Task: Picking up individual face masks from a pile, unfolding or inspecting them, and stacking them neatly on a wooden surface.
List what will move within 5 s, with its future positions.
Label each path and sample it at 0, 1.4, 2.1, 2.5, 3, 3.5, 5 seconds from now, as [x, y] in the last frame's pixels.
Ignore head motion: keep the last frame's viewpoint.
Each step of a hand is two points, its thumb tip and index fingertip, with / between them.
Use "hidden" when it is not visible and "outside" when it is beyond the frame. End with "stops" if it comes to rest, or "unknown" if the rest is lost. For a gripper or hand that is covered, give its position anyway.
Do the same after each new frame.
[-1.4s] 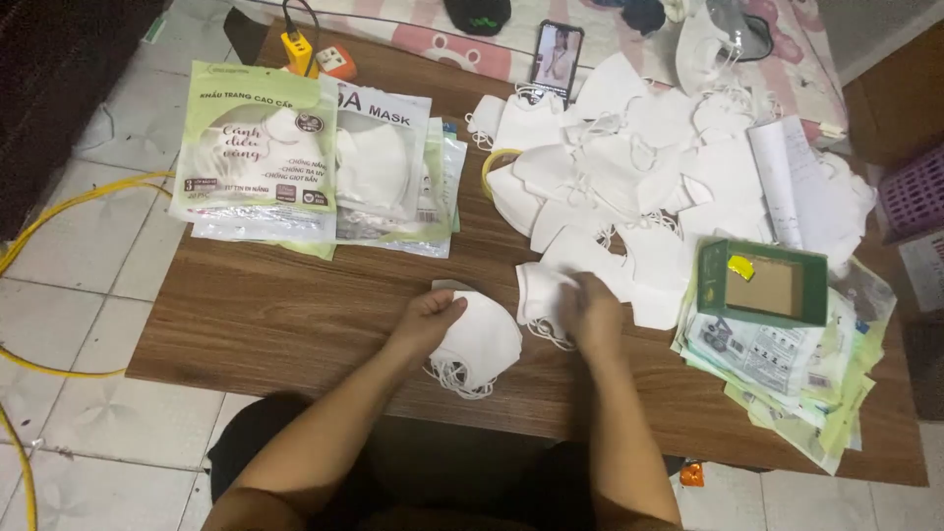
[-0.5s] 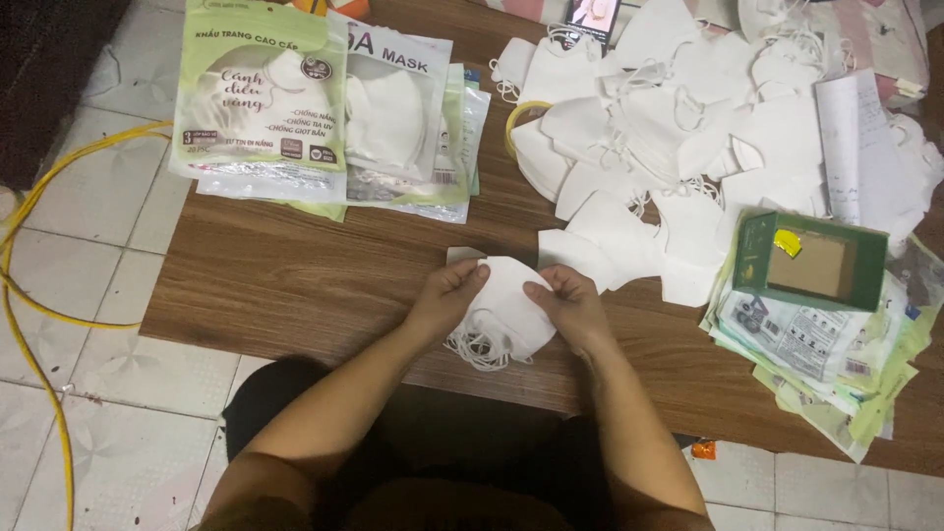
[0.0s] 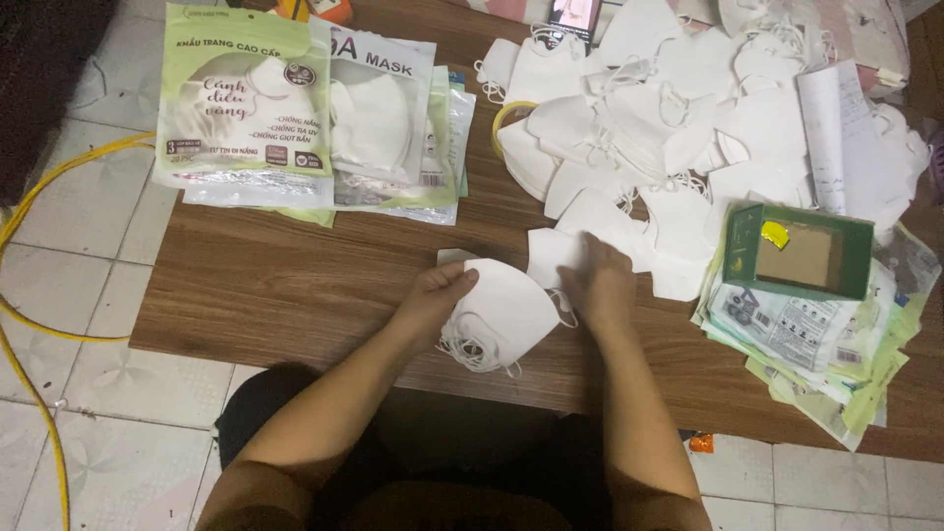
white face mask: [558, 258] [499, 308] [509, 312] [508, 311] [505, 312] [509, 313] hidden
white face mask: [599, 221] [599, 221] [599, 233] [597, 235] [567, 276] [562, 270] [573, 296]
right hand: [562, 273]/[585, 237] [517, 292]/[529, 285] [610, 262]/[635, 245] [620, 255]/[630, 233] [593, 289]/[587, 258] [568, 293]/[585, 249] [596, 270]/[593, 272]

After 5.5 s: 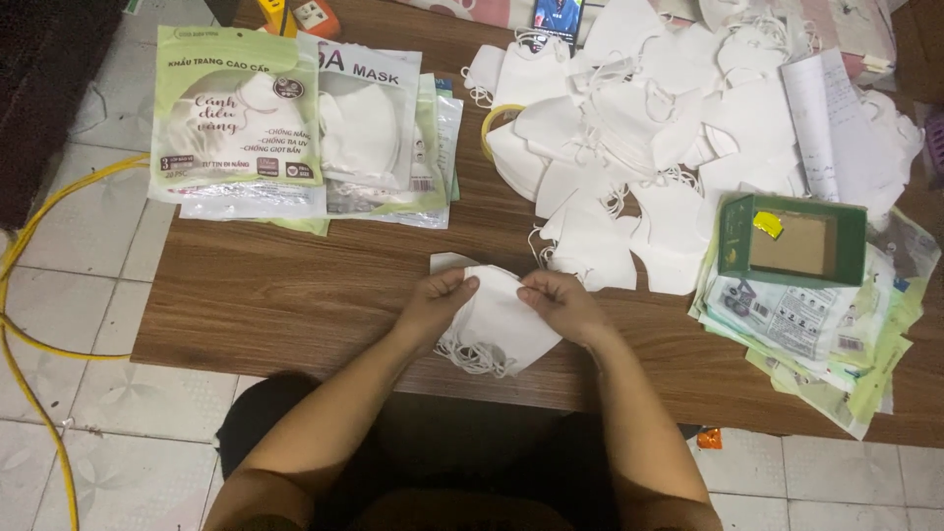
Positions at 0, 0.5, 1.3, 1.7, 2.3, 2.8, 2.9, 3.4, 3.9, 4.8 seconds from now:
white face mask: [590, 243] [586, 236] [562, 264] [501, 302] [503, 309] [508, 313] [507, 313] [504, 312] hidden hidden
white face mask: hidden hidden hidden [590, 241] [580, 234] [577, 239] [577, 239] [591, 255] [531, 322] [543, 322]
left hand: [473, 283]/[480, 279] [476, 286]/[483, 283] [469, 283]/[479, 283] [469, 275]/[476, 274] [474, 287]/[478, 279] [477, 298]/[493, 294] [476, 297]/[493, 293] [475, 297]/[491, 286] stops
right hand: [523, 293]/[517, 298] [582, 255]/[600, 234] [584, 255]/[582, 254] [517, 292]/[523, 293] [587, 256]/[621, 232] [606, 255]/[625, 233] [607, 254]/[622, 234] [605, 270]/[614, 253] [539, 293]/[542, 269] [554, 277]/[555, 259]

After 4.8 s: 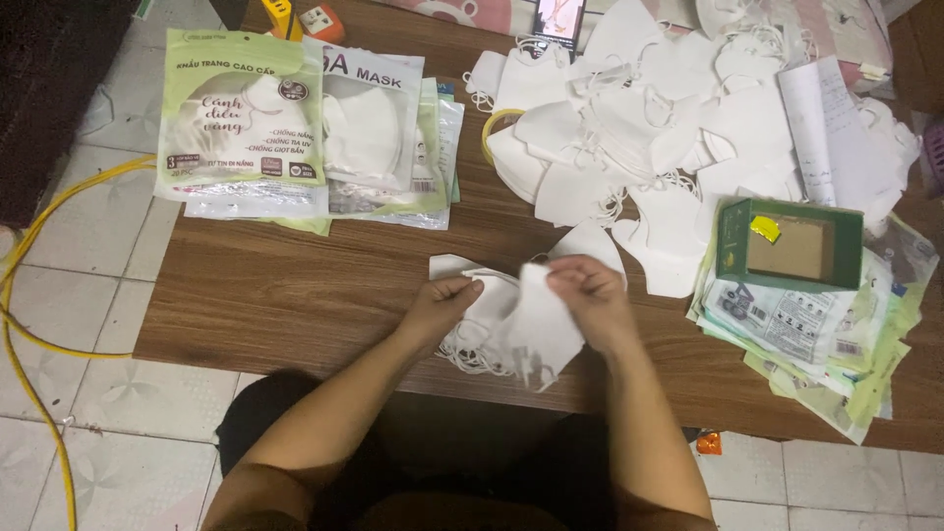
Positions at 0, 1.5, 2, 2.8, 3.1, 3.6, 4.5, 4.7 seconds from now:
stack of white face masks: [481, 313] [498, 304] [495, 309] [506, 317] stops
small stack of white face masks: hidden hidden hidden hidden [453, 246] [436, 244] [462, 267] [468, 274]
white face mask: [540, 324] [503, 292] hidden hidden hidden hidden hidden hidden
white face mask: [590, 246] [598, 279] [505, 300] [499, 305] hidden hidden hidden hidden
white face mask: [575, 196] [575, 196] [575, 196] [575, 196] [575, 196] [571, 163] [611, 234] [584, 333]
left hand: [476, 286]/[483, 289] [469, 262]/[480, 251] [489, 276]/[500, 268] [479, 279]/[492, 271] [421, 225]/[433, 218] [397, 215]/[411, 209] [430, 240]/[438, 223] [456, 248]/[469, 231]
right hand: [551, 281]/[552, 263] [597, 277]/[597, 256] [532, 286]/[530, 266] [503, 290]/[516, 276] [608, 225]/[593, 209] [573, 191]/[569, 173] [644, 205]/[645, 199] [617, 263]/[616, 252]

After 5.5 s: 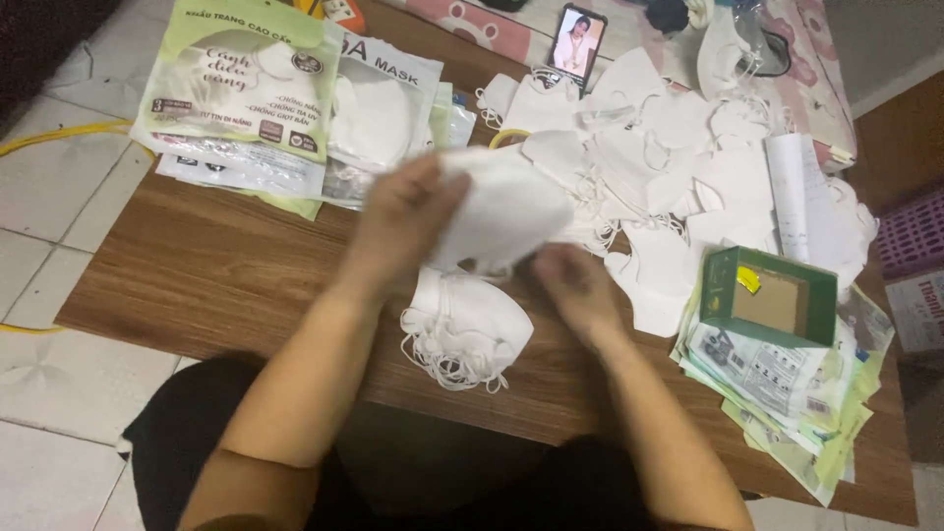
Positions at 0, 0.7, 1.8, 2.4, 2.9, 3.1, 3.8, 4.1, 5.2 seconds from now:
stack of white face masks: [469, 324] [584, 282] [608, 269] stops
small stack of white face masks: [499, 209] [476, 263] [494, 302] [516, 319] [499, 291] [498, 288] [507, 310] [512, 316] [499, 290]
white face mask: [504, 209] [476, 267] hidden hidden hidden hidden hidden hidden hidden
white face mask: hidden hidden [537, 328] [522, 319] [502, 286] [501, 284] hidden hidden hidden
white face mask: hidden hidden hidden hidden [601, 269] [598, 270] [526, 318] [518, 318] [502, 286]
left hand: [470, 181]/[480, 171] [432, 218]/[439, 200] [488, 275]/[499, 269] [505, 289]/[509, 280] [472, 262]/[477, 251] [474, 261]/[478, 250] [488, 275]/[493, 264] [500, 282]/[503, 271] [474, 259]/[477, 248]
right hand: [535, 264]/[539, 256] [580, 299]/[612, 246] [548, 311]/[548, 300] [536, 296]/[539, 290] [604, 280]/[634, 259] [612, 278]/[628, 259] [534, 292]/[540, 289] [527, 294]/[531, 290] [613, 281]/[627, 255]

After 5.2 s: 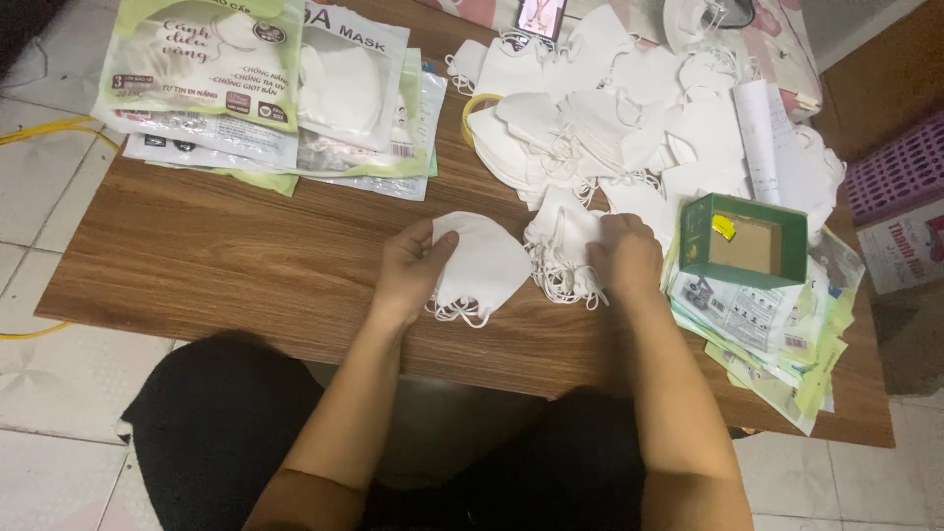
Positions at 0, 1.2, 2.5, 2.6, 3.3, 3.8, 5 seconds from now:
small stack of white face masks: [479, 264] [496, 286] [471, 256] [469, 259] [493, 284] [503, 292] [467, 272]
white face mask: [575, 236] [502, 286] [475, 251] [472, 252] hidden hidden hidden
white face mask: hidden hidden [561, 251] [540, 270] [499, 285] [507, 295] [472, 269]
left hand: [452, 235]/[455, 225] [486, 259]/[484, 246] [453, 233]/[453, 214] [457, 237]/[458, 222] [481, 256]/[478, 236] [485, 284]/[495, 270] [467, 252]/[467, 246]
right hand: [593, 250]/[604, 223] [502, 268]/[510, 263] [575, 231]/[580, 219] [548, 241]/[552, 232] [497, 264]/[512, 254] [510, 279]/[515, 260] [599, 223]/[603, 219]

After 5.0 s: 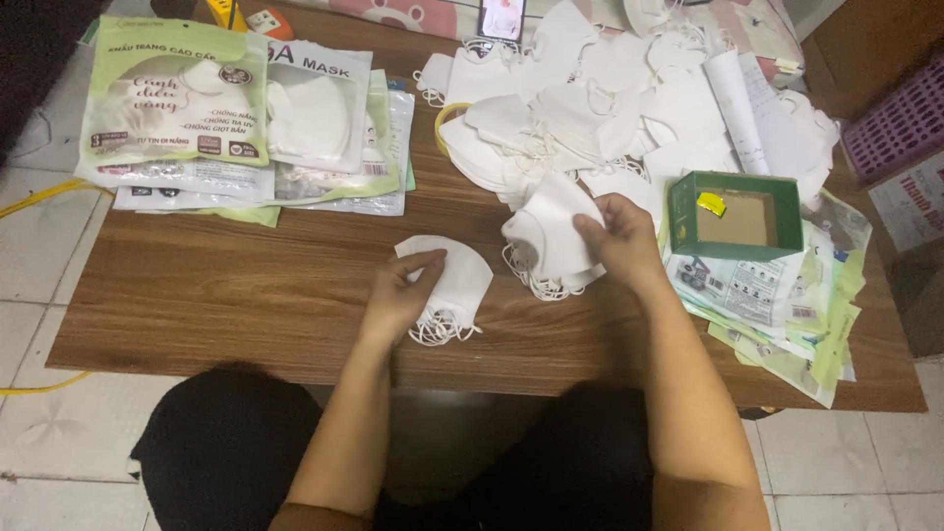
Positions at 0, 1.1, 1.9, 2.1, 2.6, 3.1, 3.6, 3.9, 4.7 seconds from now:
small stack of white face masks: [450, 283] [460, 296] [430, 292] [452, 296] [446, 275] [446, 275] [439, 281] [454, 302] [442, 277]
white face mask: [555, 226] [466, 293] hidden hidden hidden hidden hidden hidden hidden
white face mask: hidden [554, 234] [483, 282] [475, 287] [450, 267] [449, 268] [442, 273] hidden hidden
white face mask: hidden hidden [542, 224] [542, 224] [540, 239] [547, 237] [513, 282] [470, 297] [439, 272]
left hand: [446, 264]/[447, 258] [435, 268]/[438, 276] [421, 258]/[433, 253] [433, 262]/[446, 258] [410, 247]/[423, 238] [408, 245]/[422, 240] [416, 249]/[429, 245] [435, 266]/[445, 263] [406, 243]/[420, 239]
right hand: [577, 220]/[581, 215] [559, 257]/[584, 230] [492, 266]/[496, 261] [483, 270]/[489, 267] [552, 228]/[556, 220] [559, 245]/[582, 213] [523, 245]/[530, 232] [486, 262]/[491, 256] [547, 243]/[576, 211]

